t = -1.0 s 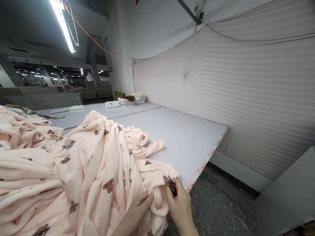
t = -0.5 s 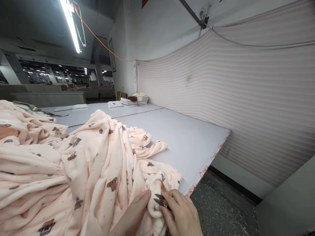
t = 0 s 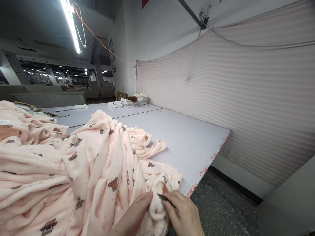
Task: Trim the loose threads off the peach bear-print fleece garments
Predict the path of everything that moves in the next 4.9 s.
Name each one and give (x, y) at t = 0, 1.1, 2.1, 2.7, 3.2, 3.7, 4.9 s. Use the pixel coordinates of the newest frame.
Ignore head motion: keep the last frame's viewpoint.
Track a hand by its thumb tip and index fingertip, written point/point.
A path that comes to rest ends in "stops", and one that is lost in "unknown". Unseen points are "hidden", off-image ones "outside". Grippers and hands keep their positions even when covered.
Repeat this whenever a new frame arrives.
black thread snips: (166, 200) (182, 181) (173, 193) (174, 162) (169, 150) hidden (177, 199)
peach bear-print fleece garment: (114, 180) (112, 178) (115, 176) (111, 176) (107, 173) hidden (108, 187)
left hand: (156, 190)/(166, 192) (164, 228)/(162, 221) (162, 186)/(166, 186) (164, 205)/(167, 204) unknown
right hand: (168, 200)/(162, 194) (180, 181)/(175, 177) (173, 194)/(168, 186) (170, 162)/(170, 162) (165, 149)/(166, 149) unknown

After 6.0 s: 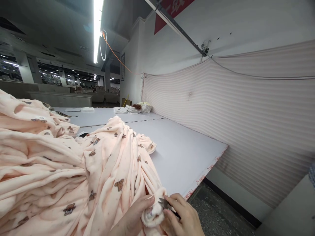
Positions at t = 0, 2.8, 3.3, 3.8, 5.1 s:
black thread snips: (168, 206) (130, 143) (139, 135) (148, 128) (128, 131)
peach bear-print fleece garment: (118, 180) (116, 144) (123, 138) (130, 131) (122, 144)
left hand: (156, 196)/(163, 198) (103, 125)/(99, 124) unknown
right hand: (168, 208)/(162, 198) (129, 140)/(127, 141) unknown

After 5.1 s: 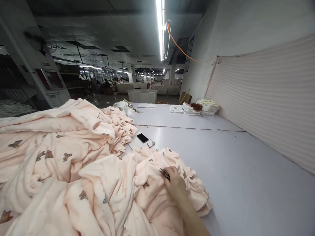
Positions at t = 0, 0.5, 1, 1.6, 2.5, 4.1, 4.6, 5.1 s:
black thread snips: (165, 174) (169, 175) (180, 176) (194, 176) (191, 198) (171, 192) (198, 179) (198, 182)
peach bear-print fleece garment: (150, 197) (147, 201) (154, 181) (162, 180) (162, 187) (156, 191) (162, 182) (161, 183)
right hand: (167, 174)/(165, 169) (166, 174)/(166, 177) unknown

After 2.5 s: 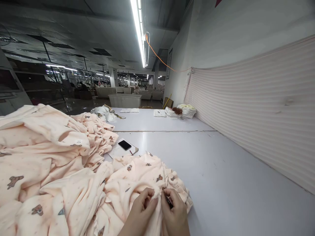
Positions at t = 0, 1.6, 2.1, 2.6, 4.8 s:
black thread snips: (168, 200) (152, 198) (177, 179) (175, 182) (175, 197)
peach bear-print fleece garment: (140, 195) (136, 200) (143, 190) (141, 191) (145, 200)
left hand: (158, 196)/(156, 201) (135, 172)/(136, 166) (153, 209)/(161, 189) (159, 203)/(160, 185) (157, 230)/(157, 213)
right hand: (164, 194)/(161, 195) (150, 198)/(147, 193) (173, 175)/(174, 174) (170, 180)/(171, 192) (169, 194)/(169, 193)

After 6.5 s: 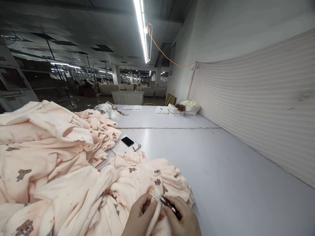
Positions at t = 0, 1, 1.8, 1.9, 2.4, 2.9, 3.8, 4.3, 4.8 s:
black thread snips: (170, 206) (174, 202) (162, 209) (162, 212) (161, 182) (159, 179) (157, 199) (160, 207) (165, 203)
peach bear-print fleece garment: (143, 195) (143, 197) (141, 200) (141, 201) (135, 207) (133, 206) (138, 202) (136, 210) (135, 216)
left hand: (157, 199)/(158, 206) (160, 224)/(158, 207) (146, 208)/(151, 211) (147, 210)/(153, 212) (134, 222)/(136, 217) (128, 200)/(128, 213) (122, 233)/(122, 220) outside/(129, 234) outside/(142, 222)
right hand: (167, 206)/(164, 199) (169, 200)/(166, 197) (161, 211)/(157, 204) (159, 211)/(156, 204) (159, 183)/(159, 180) (154, 181)/(154, 181) (155, 199)/(152, 194) (151, 206)/(157, 216) (157, 202)/(157, 203)

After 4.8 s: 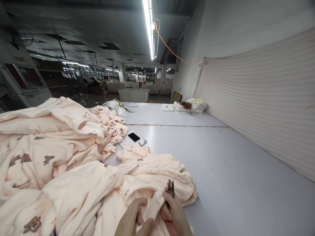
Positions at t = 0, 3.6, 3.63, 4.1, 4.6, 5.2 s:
black thread snips: (170, 191) (161, 202) (164, 201) (199, 182) (196, 193) (192, 194)
peach bear-print fleece garment: (143, 200) (143, 203) (143, 205) (154, 199) (160, 187) (162, 189)
left hand: (152, 217)/(149, 206) (122, 221)/(128, 184) (123, 223)/(128, 185) outside/(142, 223) (191, 192)/(184, 182) (181, 189)/(183, 184)
right hand: (163, 190)/(163, 191) (159, 202)/(157, 195) (161, 200)/(158, 194) (193, 179)/(192, 178) (190, 191)/(185, 190) (189, 193)/(185, 187)

